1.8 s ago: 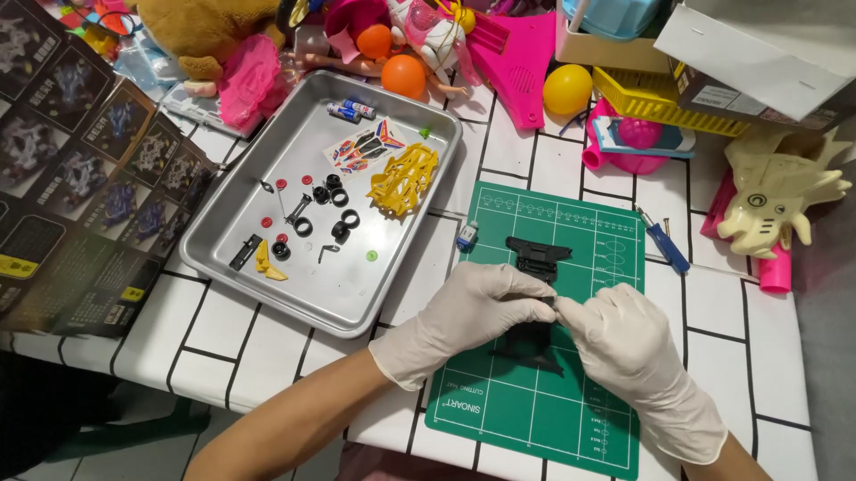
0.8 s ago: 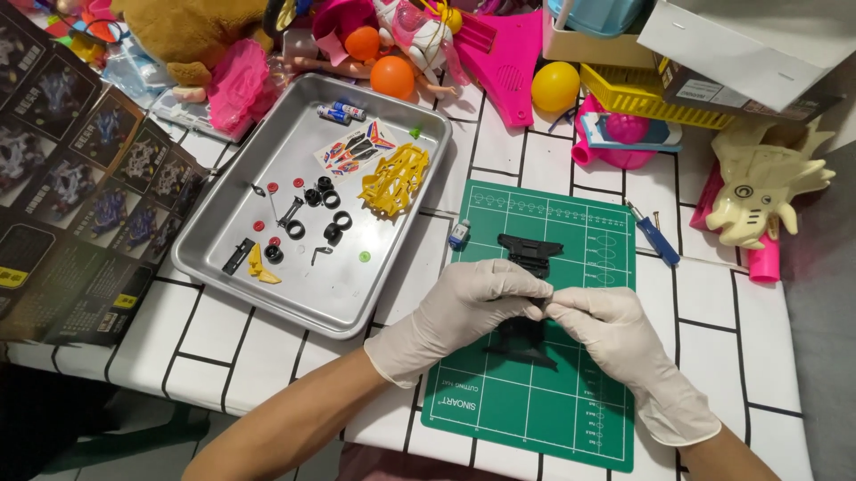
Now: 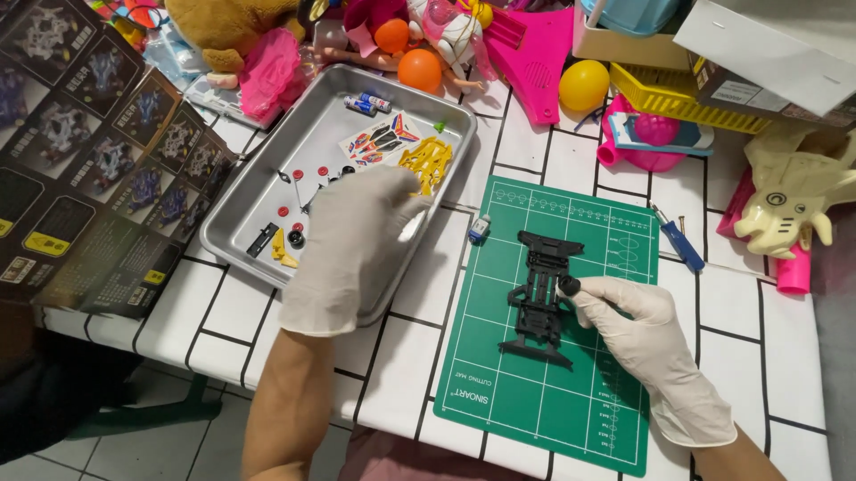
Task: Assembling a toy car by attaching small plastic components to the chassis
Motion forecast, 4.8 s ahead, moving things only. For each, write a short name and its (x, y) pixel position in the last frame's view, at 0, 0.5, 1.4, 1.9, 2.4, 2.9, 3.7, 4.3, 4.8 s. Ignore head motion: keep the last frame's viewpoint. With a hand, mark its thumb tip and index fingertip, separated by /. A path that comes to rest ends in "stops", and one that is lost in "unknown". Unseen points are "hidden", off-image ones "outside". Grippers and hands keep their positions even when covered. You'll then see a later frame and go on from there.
left hand: (428, 203)/(420, 186) (358, 227)/(354, 215) (566, 308)/(572, 268) (565, 304)/(569, 265) (565, 307)/(574, 269) (565, 312)/(574, 275) (566, 314)/(576, 275) (564, 317)/(575, 281) (568, 315)/(575, 273)

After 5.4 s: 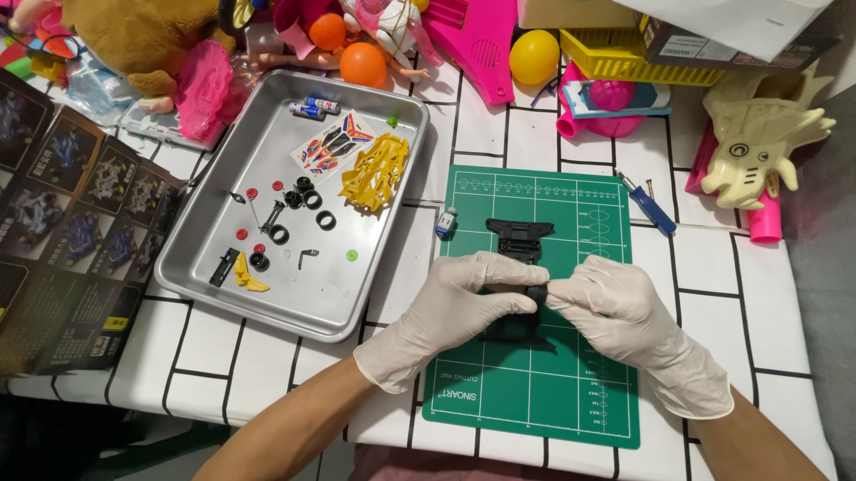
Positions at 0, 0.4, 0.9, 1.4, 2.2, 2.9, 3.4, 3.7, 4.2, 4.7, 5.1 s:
left hand: (539, 310)/(542, 269) (537, 309)/(542, 272) (538, 312)/(540, 274) (537, 315)/(540, 277) (537, 311)/(536, 269) (535, 309)/(530, 270) (534, 316)/(529, 278) (536, 317)/(531, 280) (538, 310)/(533, 271) (533, 291)/(533, 251) (531, 297)/(524, 261)

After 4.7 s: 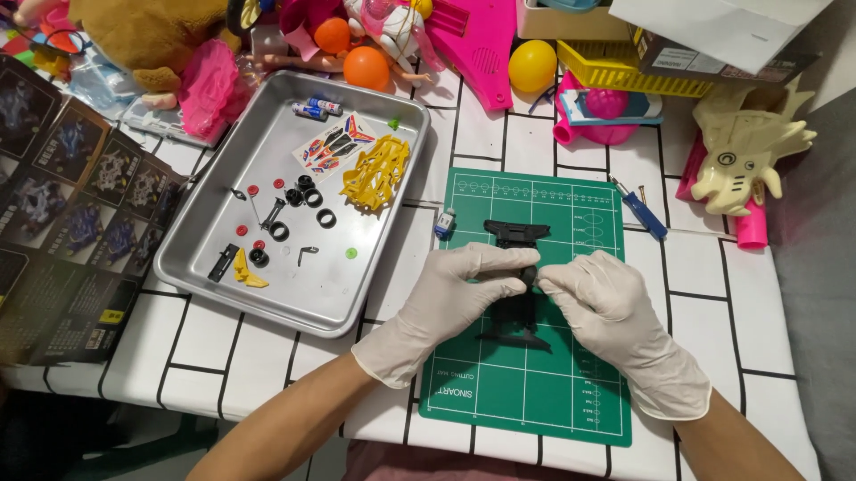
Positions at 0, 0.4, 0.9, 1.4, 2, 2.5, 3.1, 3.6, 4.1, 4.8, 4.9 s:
black wheel hub: (528, 275) (525, 280) (525, 276) (529, 279) (530, 280) (530, 282) (525, 281) (514, 256) (538, 267) (581, 215) (581, 213)
black rubber tire: (528, 275) (525, 280) (525, 276) (527, 279) (528, 280) (529, 282) (523, 281) (513, 256) (538, 267) (580, 216) (579, 215)
thin metal axle: hidden hidden hidden hidden hidden (541, 277) (539, 268) (538, 260) (571, 255) hidden hidden
left hand: (530, 288)/(531, 249) (527, 294)/(521, 259) (527, 288)/(525, 255) (534, 289)/(542, 250) (535, 288)/(541, 253) (537, 299)/(547, 256) (526, 296)/(525, 266) (522, 269)/(527, 234) (531, 279)/(536, 246) (528, 290)/(542, 274) (529, 291)/(542, 276)
right hand: (546, 279)/(535, 282) (539, 284)/(527, 287) (543, 280)/(537, 284) (544, 281)/(537, 286) (544, 283)/(537, 288) (544, 282)/(538, 290) (540, 286)/(530, 288) (551, 273)/(550, 257) (550, 264)/(551, 253) (587, 211)/(588, 201) (586, 209)/(588, 199)

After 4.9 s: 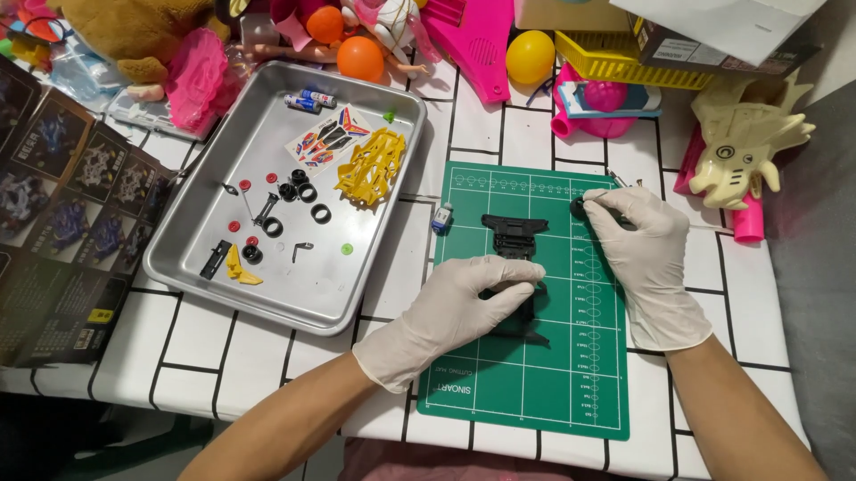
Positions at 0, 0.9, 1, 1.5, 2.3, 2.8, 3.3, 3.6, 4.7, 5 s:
thin metal axle: (247, 206) (247, 206) (247, 206) (247, 206) hidden hidden hidden (541, 281) (564, 252) (560, 256)
black wheel hub: (298, 176) (298, 176) (298, 176) (298, 176) (298, 176) (298, 176) (298, 176) (298, 176) (390, 192) (428, 199)
left hand: (528, 288)/(541, 272) (533, 297)/(547, 281) (534, 305)/(547, 288) (455, 235)/(435, 261) (231, 202)/(227, 193) (234, 206)/(234, 202) (335, 217)/(345, 198) (525, 283)/(530, 267) (309, 166)/(292, 166) (415, 211)/(440, 183)
right hand: (585, 204)/(587, 194) (586, 209)/(588, 197) (589, 208)/(591, 199) (610, 211)/(608, 203) (606, 218)/(609, 207) (612, 219)/(614, 210) (568, 247)/(567, 233) (542, 309)/(543, 255) (572, 259)/(555, 253) (571, 266)/(556, 257)

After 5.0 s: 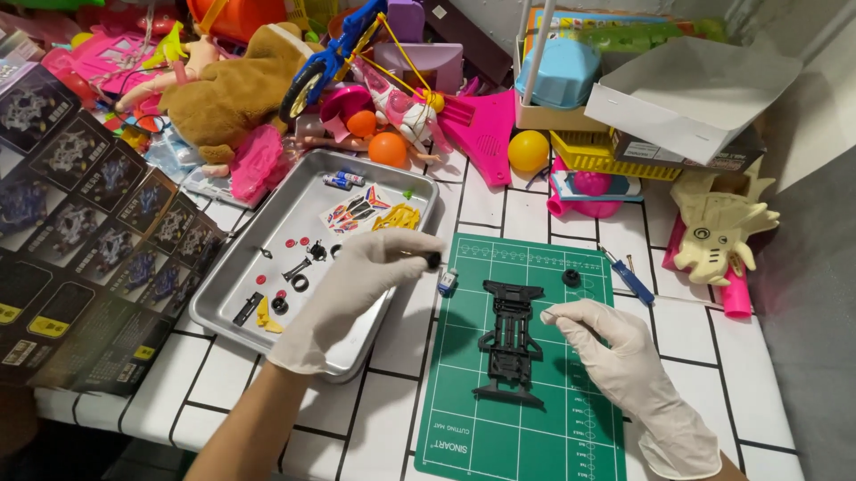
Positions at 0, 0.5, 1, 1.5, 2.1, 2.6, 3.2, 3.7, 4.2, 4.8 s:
thin metal axle: (548, 314) (527, 323) (522, 327) (523, 331) (523, 332) (519, 332) (514, 332) (516, 335) (509, 337) hidden
black wheel hub: (433, 259) (514, 320) (515, 330) (515, 332) (513, 331) (511, 340) (511, 332) (510, 338) (506, 338) (513, 341)
left hand: (422, 269)/(445, 247) (502, 326)/(519, 308) (510, 334)/(525, 311) (513, 339)/(525, 314) (511, 337)/(519, 314) (512, 338)/(522, 327) (508, 340)/(516, 317) (512, 346)/(517, 320) stops
right hand: (560, 325)/(547, 317) (546, 340)/(534, 329) (538, 335)/(519, 334) (537, 338)/(517, 339) (539, 345)/(521, 353) (531, 347)/(517, 361) (537, 343)/(517, 338) (527, 345)/(514, 346) (523, 348)/(509, 344) (533, 345)/(509, 340)

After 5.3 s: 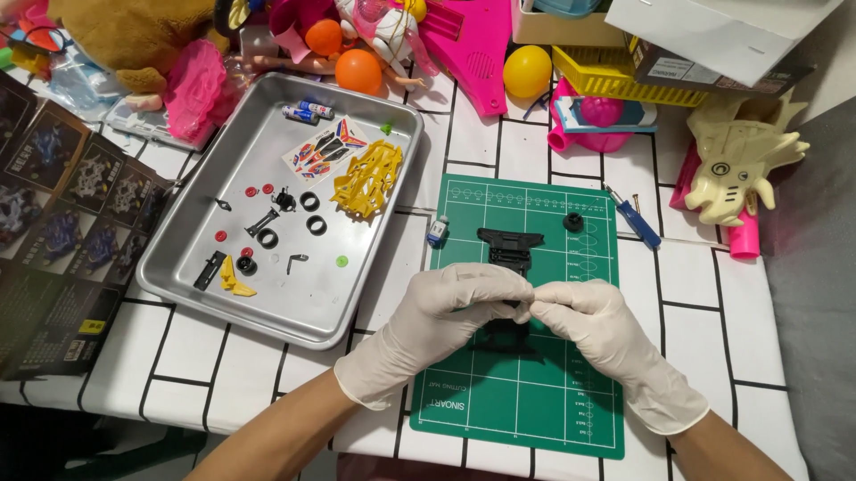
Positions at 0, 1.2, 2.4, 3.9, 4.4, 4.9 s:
black wheel hub: (516, 306) (510, 300) (515, 293) (530, 286) (540, 280) (544, 284)
black rubber tire: (316, 224) (316, 224) (316, 224) hidden (337, 222) (526, 281)
left hand: (525, 311)/(536, 285) (509, 312)/(507, 289) (510, 300)/(514, 272) (319, 230)/(322, 210) (362, 219)/(363, 201) (533, 293)/(538, 257)
right hand: (532, 306)/(518, 309) (538, 300)/(520, 302) (536, 299)/(515, 294) (537, 304)/(527, 294) (549, 288)/(538, 284) (551, 286)/(542, 287)

